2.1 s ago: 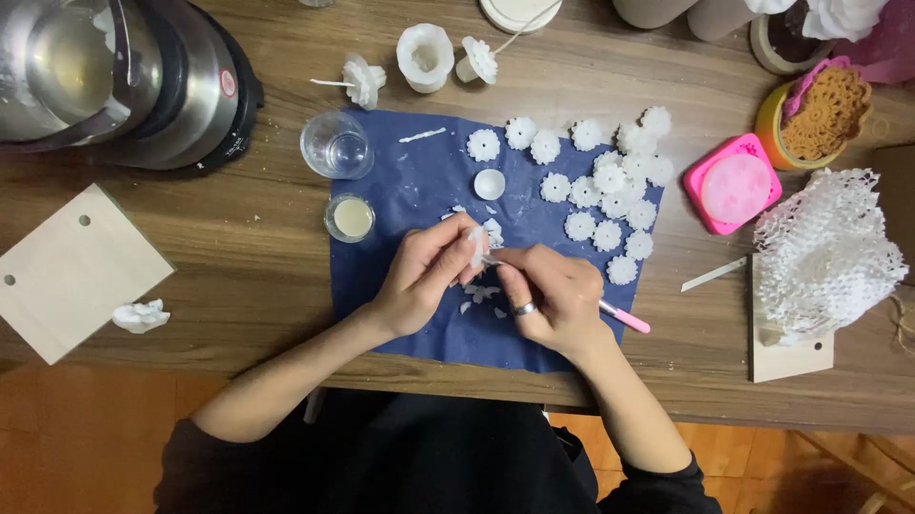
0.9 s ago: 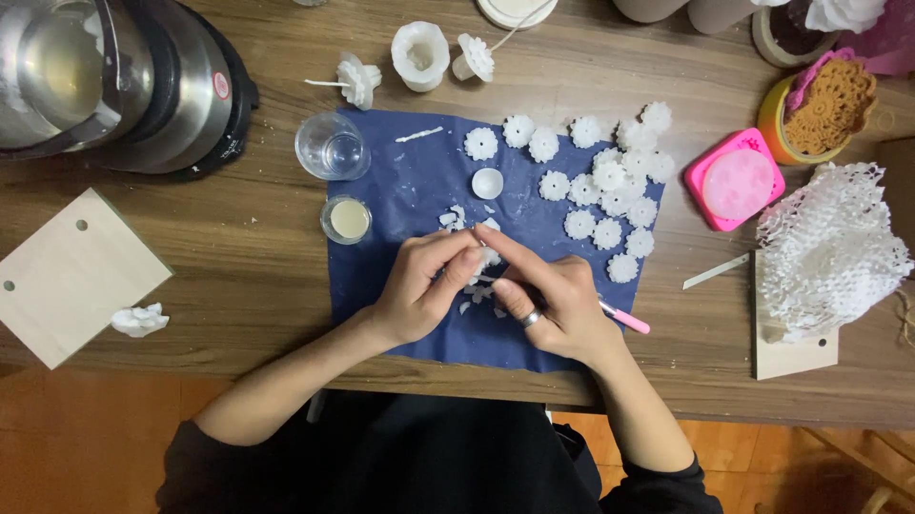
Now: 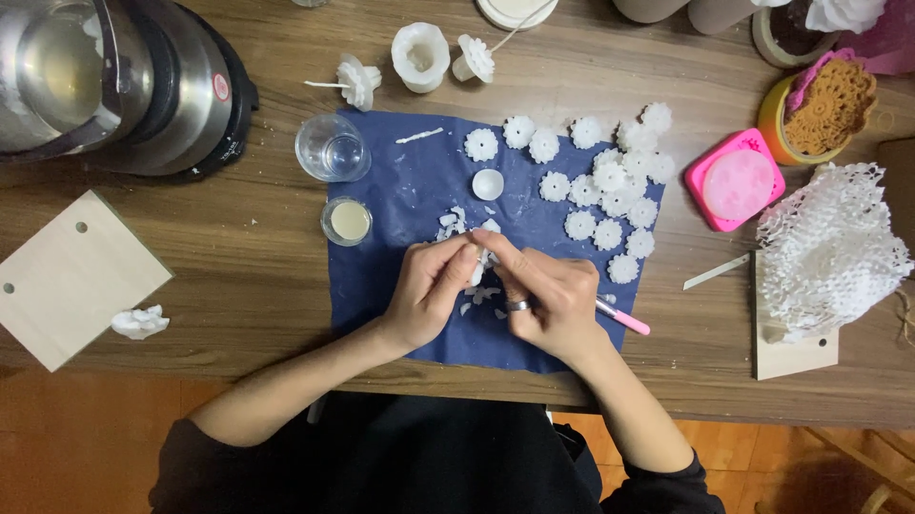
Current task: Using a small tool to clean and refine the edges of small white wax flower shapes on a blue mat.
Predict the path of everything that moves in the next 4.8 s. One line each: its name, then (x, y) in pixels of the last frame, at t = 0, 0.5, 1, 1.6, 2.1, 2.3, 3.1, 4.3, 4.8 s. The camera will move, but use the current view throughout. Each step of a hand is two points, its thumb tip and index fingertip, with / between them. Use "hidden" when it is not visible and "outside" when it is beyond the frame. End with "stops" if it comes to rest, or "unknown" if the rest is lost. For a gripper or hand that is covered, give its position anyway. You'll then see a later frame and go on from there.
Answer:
small white wax flower piece: (479, 267) (486, 272) (494, 265) (494, 262) (502, 275) (505, 281) (484, 255) (471, 255) (483, 246)
left hand: (471, 247)/(486, 279) (477, 259)/(502, 260) (496, 259)/(481, 275) (498, 258)/(500, 258) (496, 262)/(506, 284) (498, 269)/(507, 289) (486, 263)/(495, 241) (477, 242)/(484, 240) (483, 246)/(495, 233)
right hand: (502, 267)/(475, 235) (509, 265)/(482, 242) (512, 259)/(487, 248) (525, 265)/(505, 257) (518, 278)/(505, 263) (515, 281)/(497, 269) (513, 264)/(495, 236) (532, 263)/(517, 224) (507, 266)/(498, 260)

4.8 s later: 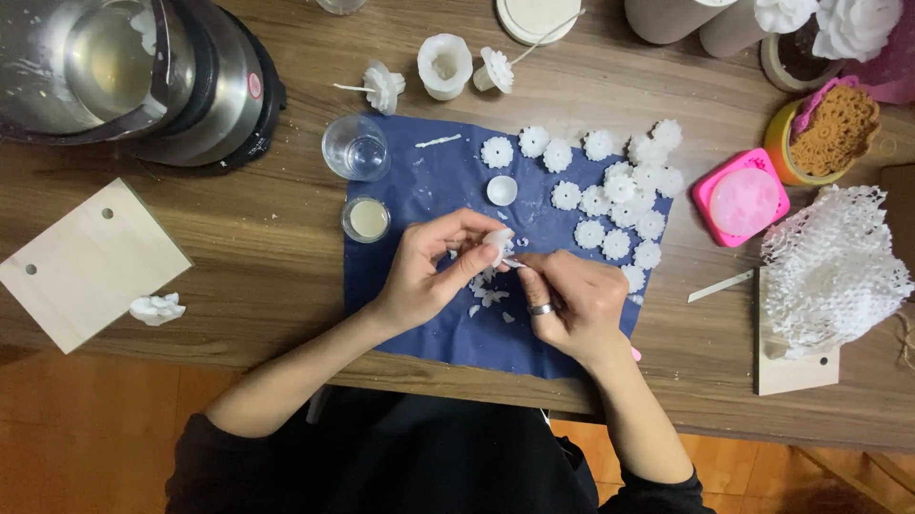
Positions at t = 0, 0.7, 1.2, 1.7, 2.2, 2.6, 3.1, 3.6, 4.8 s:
small white wax flower piece: (497, 246) (497, 259) (500, 260) (499, 260) (500, 262) (501, 266) (501, 265) (500, 263) (496, 224)
thin metal carving tool: (519, 266) (509, 282) (508, 285) (505, 284) (507, 279) (508, 282) (509, 277) hidden (603, 286)
left hand: (498, 246)/(510, 234) (490, 247)/(492, 271) (492, 248)/(494, 273) (492, 248)/(494, 273) (495, 251)/(495, 277) (498, 251)/(495, 275) (496, 249)/(489, 282) (491, 248)/(488, 281) (374, 327)/(387, 343)
right hand: (520, 267)/(511, 261) (514, 284)/(510, 290) (515, 287)/(515, 291) (512, 288)/(509, 288) (513, 281)/(512, 287) (512, 281)/(512, 296) (509, 275)/(513, 292) (513, 265)/(517, 283) (533, 242)/(490, 227)

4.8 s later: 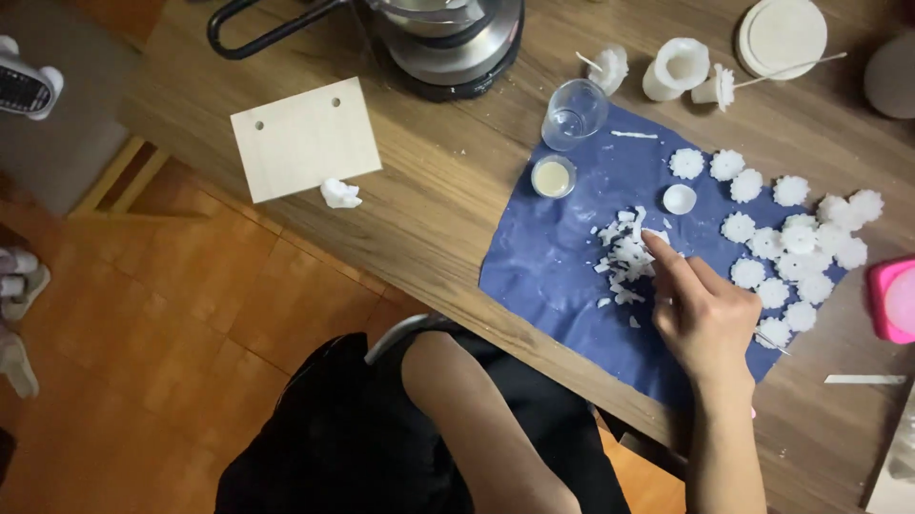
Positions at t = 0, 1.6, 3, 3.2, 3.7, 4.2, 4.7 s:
small white wax flower piece: (655, 238) (675, 316) hidden hidden hidden hidden hidden
thin metal carving tool: (758, 336) (709, 356) (695, 330) (684, 326) (686, 321) (681, 319) (677, 317)
steel melting pot with black handle: (429, 7) (429, 7) hidden outside (681, 81) (721, 114) (725, 126)
left hand: (551, 274)/(550, 296) (590, 288)/(595, 208) unknown
right hand: (686, 270)/(650, 238) (667, 315)/(666, 306) (617, 308)/(646, 326) (607, 305)/(638, 319) stops

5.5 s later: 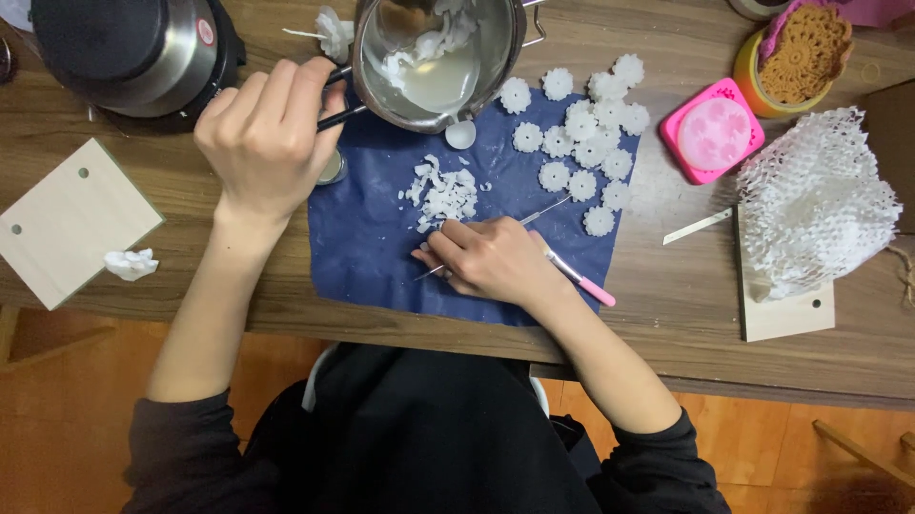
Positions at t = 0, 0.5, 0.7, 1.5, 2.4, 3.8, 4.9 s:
steel melting pot with black handle: (437, 49) (441, 49) (445, 51) (450, 53) (451, 55) (454, 57) (419, 36)
left hand: (335, 77)/(322, 71) (345, 81)/(328, 75) (347, 86)/(332, 76) (339, 83)/(334, 81) (347, 82)/(337, 78) (353, 83)/(340, 80) (310, 64)/(312, 49)

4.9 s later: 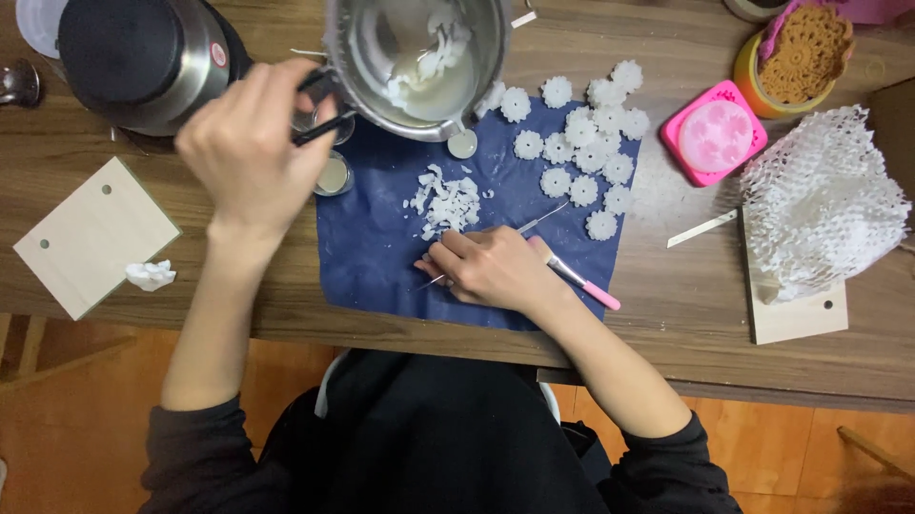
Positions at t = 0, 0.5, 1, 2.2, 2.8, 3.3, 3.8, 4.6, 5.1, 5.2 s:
small white wax flower piece: hidden hidden hidden (455, 190) (449, 198) (449, 194) (452, 204) (455, 197) (458, 210) (459, 210)
thin metal carving tool: (496, 244) (495, 245) (494, 255) (510, 223) (463, 212) (471, 209) (476, 217) (474, 219) (472, 211) (476, 211)
steel melting pot with black handle: (417, 51) (126, 27) (59, 8) (58, 28) stops
left hand: (314, 82)/(315, 68) (80, 93)/(27, 58) (45, 107)/outside (454, 194)/(471, 172) (444, 183)/(446, 208) (449, 200)/(448, 218) (436, 187)/(441, 217) (453, 213)/(453, 211) (455, 224)/(467, 204) (454, 222)/(467, 208)
right hand: (422, 264)/(452, 262) (421, 263)/(454, 264) (416, 275)/(452, 276) (502, 223)/(488, 194) (460, 213)/(471, 219) (474, 204)/(475, 213) (469, 221)/(476, 241) (482, 220)/(466, 168) (471, 219)/(450, 185) (474, 215)/(453, 184)

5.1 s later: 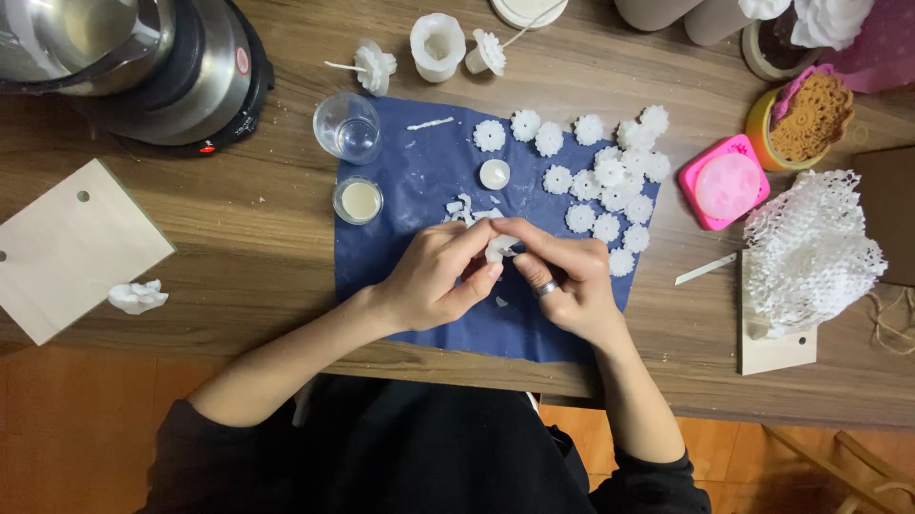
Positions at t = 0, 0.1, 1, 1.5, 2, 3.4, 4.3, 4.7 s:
small white wax flower piece: (500, 247) (501, 247) (495, 243) (500, 257) (506, 263) (498, 271) (499, 269) (497, 279)
left hand: (498, 263)/(508, 240) (498, 261)/(507, 245) (486, 235)/(480, 279) (495, 244)/(492, 291) (503, 255)/(503, 287) (500, 255)/(473, 302) (496, 260)/(456, 297) (495, 275)/(453, 299)
right hand: (515, 258)/(496, 223) (515, 252)/(497, 221) (514, 261)/(499, 216) (516, 258)/(493, 234) (525, 254)/(496, 243) (521, 259)/(494, 241) (522, 263)/(492, 254) (523, 281)/(494, 273)

